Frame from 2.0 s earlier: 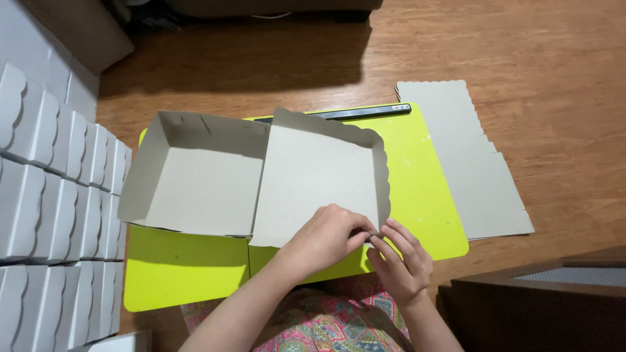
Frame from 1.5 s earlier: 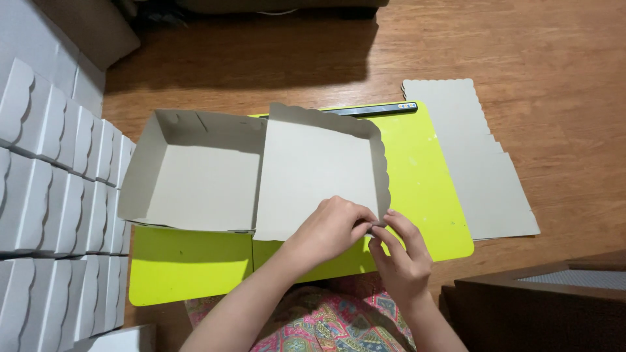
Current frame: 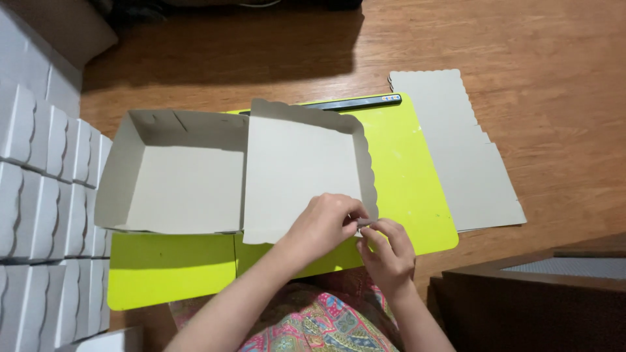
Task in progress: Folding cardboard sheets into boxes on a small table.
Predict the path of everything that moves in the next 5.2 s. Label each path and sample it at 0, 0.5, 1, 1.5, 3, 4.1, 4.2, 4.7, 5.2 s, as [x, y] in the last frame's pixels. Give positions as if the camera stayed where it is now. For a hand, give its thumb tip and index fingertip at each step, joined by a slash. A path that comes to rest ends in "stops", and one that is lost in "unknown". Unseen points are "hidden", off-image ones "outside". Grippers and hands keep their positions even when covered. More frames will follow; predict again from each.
left hand: [352, 224]/[363, 222] [354, 200]/[360, 197] [357, 211]/[364, 209] [356, 215]/[360, 210] [351, 226]/[360, 226] [346, 230]/[357, 230] [350, 231]/[360, 228] [349, 231]/[358, 227] [348, 226]/[355, 227]
right hand: [365, 232]/[364, 229] [368, 199]/[362, 202] [364, 206]/[363, 213] [372, 221]/[372, 220] [364, 235]/[366, 228] [356, 238]/[359, 232] [358, 240]/[359, 232] [361, 235]/[358, 233] [359, 234]/[355, 231]

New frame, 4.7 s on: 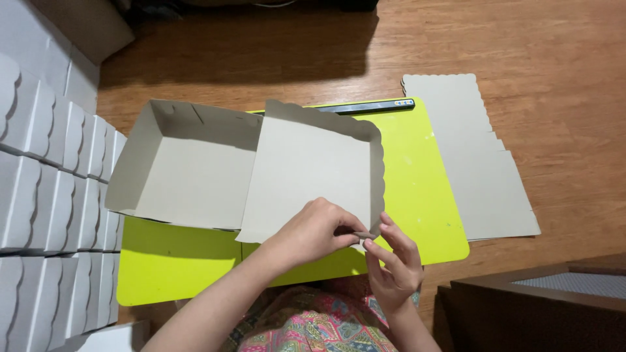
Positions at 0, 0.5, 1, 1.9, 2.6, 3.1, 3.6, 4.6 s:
cardboard box with scalloped lid: [250, 174] [250, 175] [251, 175] [254, 174] [256, 175] [255, 176] [259, 175] [273, 184]
left hand: [358, 240]/[367, 236] [357, 234]/[365, 235] [357, 238]/[369, 238] [367, 228]/[376, 227] [371, 231]/[379, 229] [366, 235]/[375, 237] [371, 227]/[379, 224] [391, 226]/[398, 223]
right hand: [370, 244]/[368, 242] [368, 243]/[364, 240] [372, 246]/[368, 240] [377, 234]/[372, 237] [378, 237]/[376, 234] [377, 241]/[377, 238] [391, 244]/[396, 234] [396, 226]/[394, 232]

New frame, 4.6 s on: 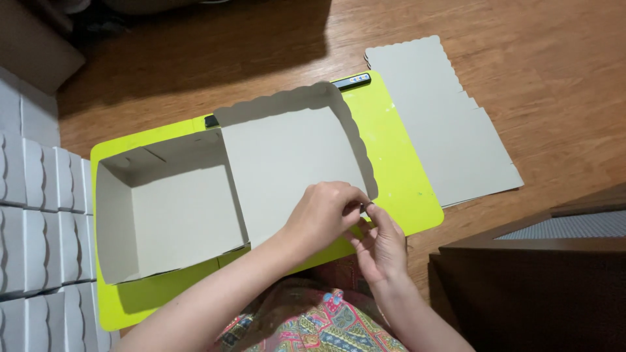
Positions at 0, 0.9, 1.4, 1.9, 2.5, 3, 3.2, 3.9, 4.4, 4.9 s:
cardboard box with scalloped lid: [233, 186] [231, 186] [234, 186] [234, 186] [232, 186] [233, 187] [233, 186] [231, 187] [222, 192] [187, 203]
left hand: [357, 207]/[364, 203] [356, 200]/[360, 199] [357, 202]/[361, 204] [357, 205]/[361, 206] [355, 208]/[360, 207] [358, 209]/[360, 211] [356, 214]/[360, 214] [352, 209]/[358, 211] [348, 239]/[355, 222] [276, 324]/[250, 322]
right hand: [365, 205]/[365, 211] [362, 209]/[363, 213] [361, 210]/[364, 216] [360, 214]/[366, 221] [361, 213]/[363, 217] [362, 218]/[372, 227] [364, 216]/[368, 219] [363, 214]/[365, 214] [397, 213]/[383, 225] [297, 269]/[310, 268]

